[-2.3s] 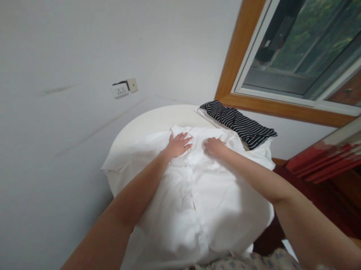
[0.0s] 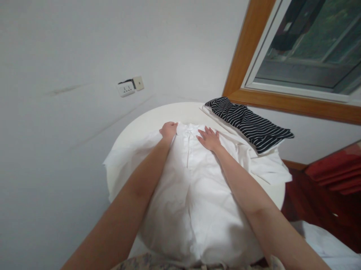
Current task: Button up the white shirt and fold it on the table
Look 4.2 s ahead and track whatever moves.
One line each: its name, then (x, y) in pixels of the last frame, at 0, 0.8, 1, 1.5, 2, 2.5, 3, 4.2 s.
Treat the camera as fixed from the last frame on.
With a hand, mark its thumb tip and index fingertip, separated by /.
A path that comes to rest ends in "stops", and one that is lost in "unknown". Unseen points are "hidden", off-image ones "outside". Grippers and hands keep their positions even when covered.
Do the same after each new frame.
left hand: (177, 123)/(177, 128) (189, 141)/(192, 136) (189, 138)/(191, 131) (184, 137)/(186, 127) (185, 137)/(186, 136) (188, 131)/(187, 127) (182, 126)/(185, 127) (160, 132)/(154, 130)
right hand: (197, 136)/(199, 130) (203, 133)/(201, 129) (201, 134)/(199, 130) (192, 144)/(191, 138) (192, 137)/(190, 137) (194, 133)/(193, 131) (192, 133)/(190, 132) (189, 133)/(190, 134)

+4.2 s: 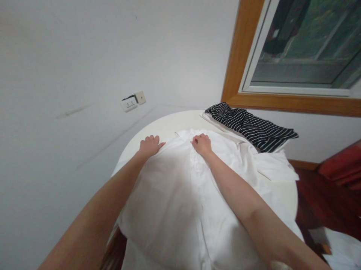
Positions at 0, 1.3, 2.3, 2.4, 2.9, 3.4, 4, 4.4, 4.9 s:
left hand: (164, 142)/(158, 141) (151, 139)/(147, 144) (190, 142)/(191, 137) stops
right hand: (192, 141)/(193, 142) (193, 141)/(195, 142) (198, 139)/(197, 133) (197, 137)/(197, 131) (195, 137)/(193, 134) (199, 133)/(197, 131) (198, 137)/(195, 132) (193, 138)/(194, 138) (194, 137)/(194, 138)

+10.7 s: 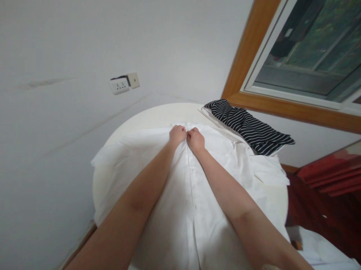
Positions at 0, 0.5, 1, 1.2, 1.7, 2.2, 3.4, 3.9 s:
left hand: (183, 129)/(184, 130) (183, 129)/(184, 129) (184, 130)/(184, 130) (184, 131)/(184, 129) (184, 128)/(184, 128) (185, 142)/(184, 135) (184, 138)/(187, 136) (188, 137)/(187, 137)
right hand: (189, 134)/(186, 136) (187, 136)/(185, 136) (192, 134)/(189, 133) (193, 134)/(190, 133) (193, 142)/(191, 138) (192, 147)/(192, 139) (189, 139)/(191, 139) (193, 137)/(192, 139)

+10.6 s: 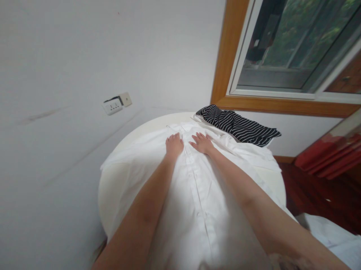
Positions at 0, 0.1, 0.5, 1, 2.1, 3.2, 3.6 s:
left hand: (180, 140)/(180, 133) (180, 141)/(182, 132) (181, 141)/(185, 136) (180, 151)/(184, 151) (188, 155)/(186, 155) (186, 153)/(186, 156) (184, 155)/(186, 157)
right hand: (190, 142)/(193, 136) (190, 142)/(193, 136) (193, 143)/(192, 137) (190, 151)/(189, 148) (192, 154)/(192, 155) (190, 155)/(189, 156) (189, 156)/(188, 156)

